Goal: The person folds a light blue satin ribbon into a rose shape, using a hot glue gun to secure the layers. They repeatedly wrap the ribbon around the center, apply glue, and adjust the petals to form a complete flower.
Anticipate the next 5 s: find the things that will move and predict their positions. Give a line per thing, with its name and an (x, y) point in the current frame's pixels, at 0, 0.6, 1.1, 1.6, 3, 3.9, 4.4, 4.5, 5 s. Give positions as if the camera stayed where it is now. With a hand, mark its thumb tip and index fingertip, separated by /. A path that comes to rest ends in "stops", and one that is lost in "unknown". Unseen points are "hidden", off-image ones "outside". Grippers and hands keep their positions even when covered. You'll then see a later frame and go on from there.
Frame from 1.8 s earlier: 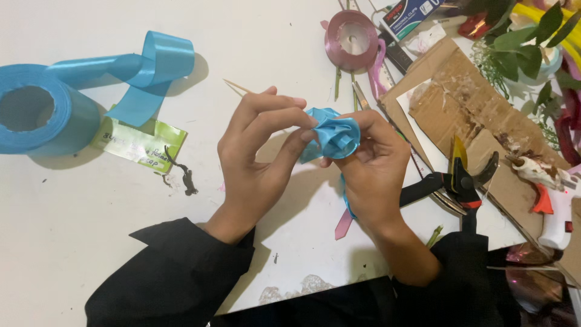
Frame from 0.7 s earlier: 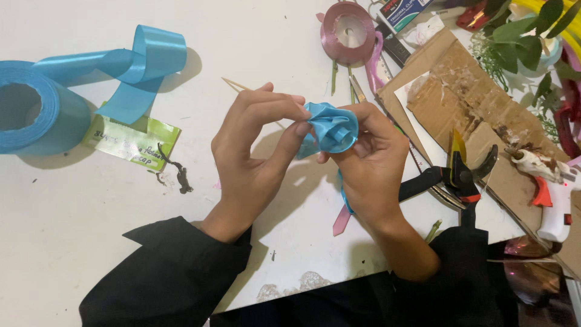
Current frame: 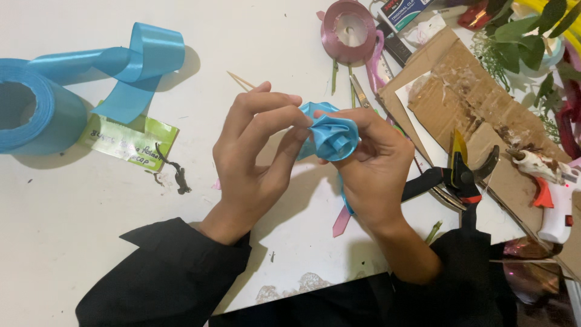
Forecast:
light blue ribbon rose on a wooden skewer: (334, 138) (334, 136) (334, 136) (330, 131) (335, 127) stops
right hand: (316, 138)/(323, 121) (319, 134)/(331, 129) (319, 131)/(330, 125) (310, 149)/(322, 103) (317, 130)/(317, 104) (315, 132)/(315, 108) (315, 129)/(313, 104) (318, 129)/(317, 102) (317, 130)/(325, 128)

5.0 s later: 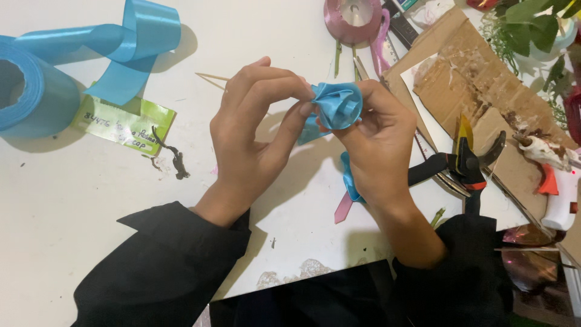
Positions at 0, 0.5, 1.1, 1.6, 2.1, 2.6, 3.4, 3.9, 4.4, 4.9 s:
light blue ribbon rose on a wooden skewer: (338, 105) (338, 102) (339, 104) (341, 99) (341, 119) (343, 120) (362, 140) (369, 144) stops
white hot glue gun with red trigger: (559, 169) (559, 169) (559, 169) (559, 169) (559, 169) (562, 168) (556, 123) (514, 116) (500, 121) (509, 126)
left hand: (306, 99)/(306, 96) (307, 98)/(306, 88) (309, 99)/(302, 84) (313, 95)/(312, 91) (321, 109)/(313, 105) (325, 103)/(310, 110) (336, 126)/(331, 127) (342, 129)/(336, 135) stops
right hand: (319, 110)/(328, 108) (321, 108)/(327, 101) (323, 108)/(331, 99) (356, 106)/(361, 68) (559, 191)/(577, 170) (533, 178)/(575, 185) (519, 258)/(522, 161) (475, 153)/(556, 151) (470, 152)/(549, 159) (477, 151)/(541, 146)

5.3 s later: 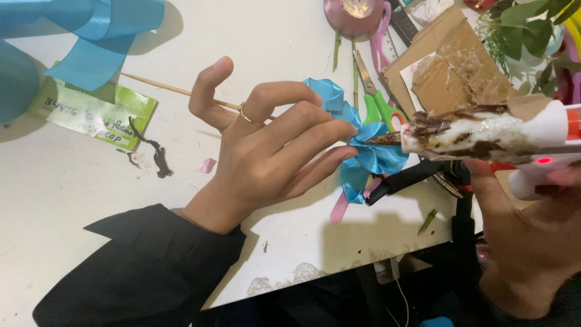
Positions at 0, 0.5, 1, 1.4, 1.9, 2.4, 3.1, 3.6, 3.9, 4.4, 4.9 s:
light blue ribbon rose on a wooden skewer: (379, 149) (380, 149) (380, 152) (377, 148) (378, 146) (377, 150) (365, 136) (358, 134) (354, 131) (342, 114) (325, 96)
white hot glue gun with red trigger: (510, 134) (511, 133) (505, 134) (546, 143) outside (579, 192) stops
left hand: (351, 137)/(343, 137) (354, 137)/(345, 137) (366, 150)/(347, 137) (357, 132)/(352, 131) (362, 126)/(354, 138) (358, 128)/(350, 133) (338, 109)/(339, 125) (327, 109)/(335, 121) (325, 106)/(334, 115) (319, 101)/(312, 103) (299, 83)/(294, 71)
right hand: (474, 157)/(545, 171) (476, 158)/(545, 165) (448, 166)/(540, 175) (477, 188)/(510, 144) (544, 186)/(558, 195) (535, 193)/(542, 171) (357, 164)/(356, 104) (349, 161)/(351, 107) (352, 161)/(350, 104) (345, 145)/(350, 102) (353, 113)/(334, 90)

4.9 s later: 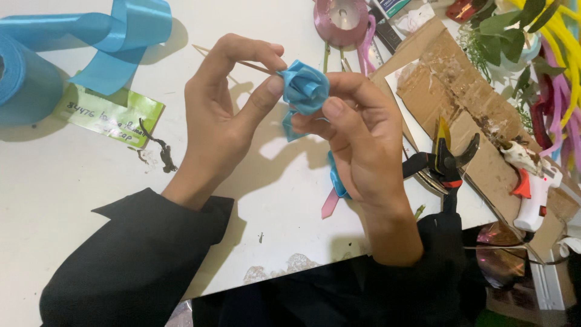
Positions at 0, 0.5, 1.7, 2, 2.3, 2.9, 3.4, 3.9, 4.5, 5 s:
light blue ribbon rose on a wooden skewer: (305, 88) (305, 85) (321, 99) (321, 99) (319, 103) (318, 107) (317, 108) (323, 98) (330, 94) (326, 111)
left hand: (281, 76)/(278, 67) (283, 74)/(279, 68) (298, 89)/(290, 91) (301, 91)/(287, 92) (296, 92)/(285, 89) (298, 96)/(293, 85) (303, 98)/(302, 89) (293, 88)/(293, 90) (301, 94)/(298, 86) (304, 100)/(298, 101)
right hand: (330, 102)/(315, 84) (329, 100)/(318, 83) (308, 102)/(317, 92) (309, 104)/(315, 94) (309, 108)/(315, 105) (309, 109)/(314, 106) (309, 111)/(317, 108) (307, 109)/(319, 86) (300, 110)/(320, 69) (295, 129)/(325, 82)

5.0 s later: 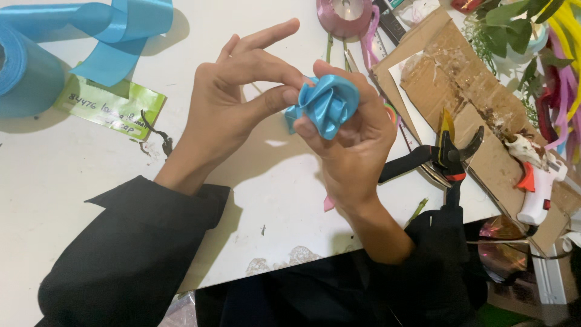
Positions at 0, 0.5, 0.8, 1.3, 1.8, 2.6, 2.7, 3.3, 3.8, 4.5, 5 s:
light blue ribbon rose on a wooden skewer: (329, 104) (326, 104) (319, 96) (317, 87) (320, 83) (317, 85) (318, 90) (317, 94) (321, 102) (324, 103) (320, 93)
left hand: (306, 94)/(300, 95) (302, 92)/(300, 95) (294, 83)/(298, 82) (290, 73)/(294, 75) (290, 75)/(294, 74) (289, 75)/(292, 76) (291, 77)/(294, 80) (292, 81)/(296, 81) (298, 86)/(300, 89) (300, 87)/(302, 87) (292, 79)/(294, 80)
right hand: (298, 122)/(327, 75) (297, 122)/(324, 76) (296, 124)/(341, 58) (319, 125)/(335, 113) (324, 94)/(328, 103) (324, 90)/(319, 103) (323, 93)/(320, 106) (322, 120)/(353, 104) (291, 138)/(336, 63) (300, 120)/(340, 70) (544, 163)/(558, 190)

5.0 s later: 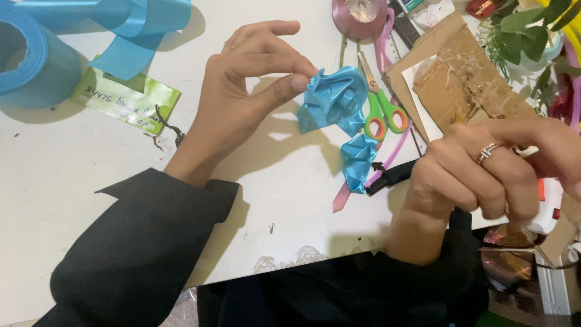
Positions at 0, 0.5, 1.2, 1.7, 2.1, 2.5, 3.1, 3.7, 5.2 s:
light blue ribbon rose on a wooden skewer: (338, 93) (311, 24) (331, 72) (329, 108) (317, 93) (307, 92) (290, 115) (285, 133) (265, 139)
short piece of light blue satin ribbon: hidden hidden (382, 70) (374, 121) (368, 103) (367, 96) (354, 114) stops
left hand: (311, 78)/(312, 79) (267, 38)/(274, 42) (282, 69)/(296, 75) (311, 129)/(318, 82) (339, 119)/(333, 90) (274, 103)/(314, 65) (328, 114)/(349, 91) (337, 138)/(353, 90) (339, 119)/(345, 97)
right hand: (565, 170)/(578, 198) (428, 99)/(414, 72) (375, 73)/(396, 74) (382, 116)/(388, 102) (373, 115)/(389, 107) (382, 94)/(394, 101) (373, 114)/(385, 117) (374, 111)/(380, 116) (341, 115)/(372, 120)

